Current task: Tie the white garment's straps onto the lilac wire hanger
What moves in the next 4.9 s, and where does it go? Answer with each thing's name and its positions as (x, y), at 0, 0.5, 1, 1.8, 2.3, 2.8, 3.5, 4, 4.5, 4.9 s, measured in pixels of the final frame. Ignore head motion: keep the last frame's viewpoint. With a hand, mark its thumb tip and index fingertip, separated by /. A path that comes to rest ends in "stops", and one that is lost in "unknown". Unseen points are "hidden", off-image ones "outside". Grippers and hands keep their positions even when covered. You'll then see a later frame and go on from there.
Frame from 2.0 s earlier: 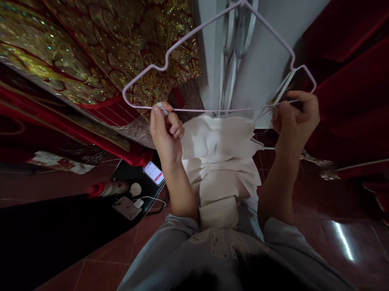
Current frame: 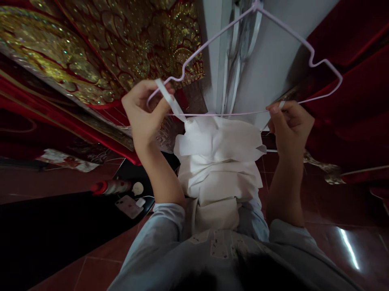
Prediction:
lilac wire hanger: (248, 70) (246, 70) (241, 69) (243, 69) (234, 71) (238, 72) (233, 71) (241, 71) (246, 71) (246, 70)
left hand: (170, 91)/(164, 90) (143, 93)/(161, 103) (143, 88)/(161, 113) (146, 95)/(164, 115) (189, 113)/(194, 122) (127, 112)/(141, 106) (161, 101)/(179, 116) (170, 102)/(184, 116) (154, 112)/(157, 111) (163, 95)/(155, 87)
right hand: (271, 105)/(269, 114) (269, 108)/(265, 114) (318, 101)/(329, 91) (293, 100)/(325, 75) (228, 133)/(237, 116) (233, 131)/(242, 115) (273, 104)/(274, 105) (308, 108)/(309, 100) (273, 109)/(264, 110) (262, 113)/(263, 111)

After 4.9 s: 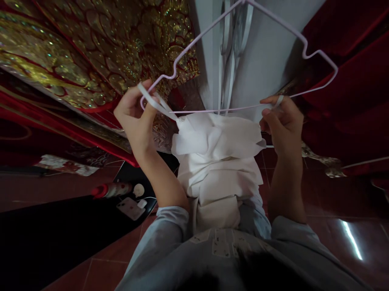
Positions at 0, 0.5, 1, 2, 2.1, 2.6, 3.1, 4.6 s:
lilac wire hanger: (241, 65) (244, 64) (228, 66) (228, 68) (228, 67) (232, 67) (226, 66) (234, 66)
left hand: (157, 94)/(148, 87) (140, 92)/(156, 97) (127, 93)/(144, 109) (183, 112)/(186, 120) (187, 113)/(190, 122) (114, 107)/(126, 101) (138, 100)/(165, 116) unknown
right hand: (259, 109)/(260, 107) (269, 112)/(259, 100) (301, 90)/(320, 77) (233, 130)/(233, 111) (233, 129)/(233, 111) (237, 128)/(236, 110) unknown

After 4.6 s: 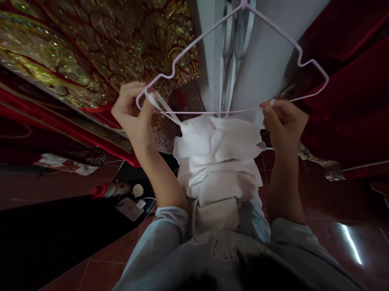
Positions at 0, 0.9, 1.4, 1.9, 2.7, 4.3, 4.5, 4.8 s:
lilac wire hanger: (236, 69) (229, 67) (230, 68) (233, 68) (235, 70) (236, 69) (244, 68) (240, 69)
right hand: (264, 106)/(260, 111) (317, 99)/(320, 91) (271, 85)/(292, 72) (264, 109)/(270, 97) (231, 131)/(239, 113) (266, 106)/(263, 111) (269, 105)/(268, 109) (266, 106)/(264, 110)

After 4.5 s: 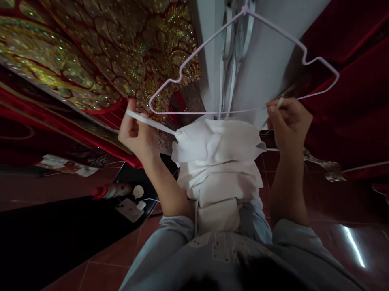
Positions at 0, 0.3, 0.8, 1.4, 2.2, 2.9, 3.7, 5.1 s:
lilac wire hanger: (243, 70) (240, 72) (244, 68) (234, 73) (238, 74) (236, 74) (232, 74) (237, 73)
left hand: (145, 107)/(134, 101) (174, 87)/(168, 89) (145, 96)/(163, 108) (136, 93)/(155, 111) (141, 97)/(156, 113) (183, 115)/(189, 126) (150, 106)/(172, 120) (163, 108)/(182, 119)
right hand: (269, 106)/(268, 110) (266, 107)/(264, 111) (276, 108)/(267, 106) (276, 90)/(293, 73) (307, 89)/(324, 71) (230, 128)/(231, 116) (257, 126)/(267, 106) (259, 121)/(273, 103)

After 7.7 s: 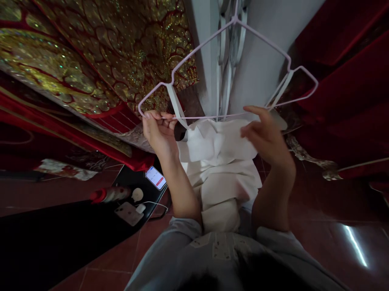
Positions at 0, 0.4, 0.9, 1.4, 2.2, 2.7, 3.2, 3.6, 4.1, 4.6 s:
lilac wire hanger: (231, 78) (230, 78) (229, 77) (221, 77) (224, 75) (227, 76) (235, 77) (234, 77) (237, 75) (229, 76)
left hand: (143, 107)/(157, 121) (140, 111)/(143, 109) (126, 67)/(158, 78) (139, 98)/(162, 115) (135, 104)/(167, 121) (158, 108)/(170, 116) (132, 109)/(132, 108) (170, 87)/(166, 83) (146, 102)/(158, 111) (137, 100)/(151, 112)
right hand: (242, 128)/(246, 110) (230, 137)/(238, 116) (231, 136)/(237, 117) (229, 135)/(236, 117) (342, 98)/(328, 95) (250, 118)/(256, 111) (259, 116)/(262, 111) (253, 118)/(259, 111) (275, 112)/(270, 105) (287, 90)/(298, 80)

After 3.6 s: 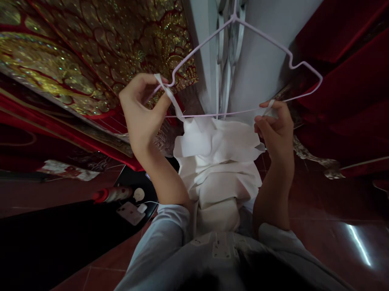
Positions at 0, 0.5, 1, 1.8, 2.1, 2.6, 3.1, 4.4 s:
lilac wire hanger: (233, 75) (236, 73) (228, 75) (232, 75) (232, 76) (226, 76) (219, 75) (237, 75)
left hand: (169, 87)/(164, 83) (145, 102)/(157, 111) (136, 100)/(150, 112) (139, 111)/(134, 112) (165, 99)/(172, 109) (107, 102)/(125, 91) (150, 112)/(167, 119) (145, 114)/(130, 107)
right hand: (253, 117)/(258, 110) (275, 111)/(270, 104) (286, 88)/(298, 77) (233, 133)/(240, 115) (231, 136)/(238, 116) (231, 135)/(238, 115) (260, 116)/(279, 100) (262, 109)/(264, 109)

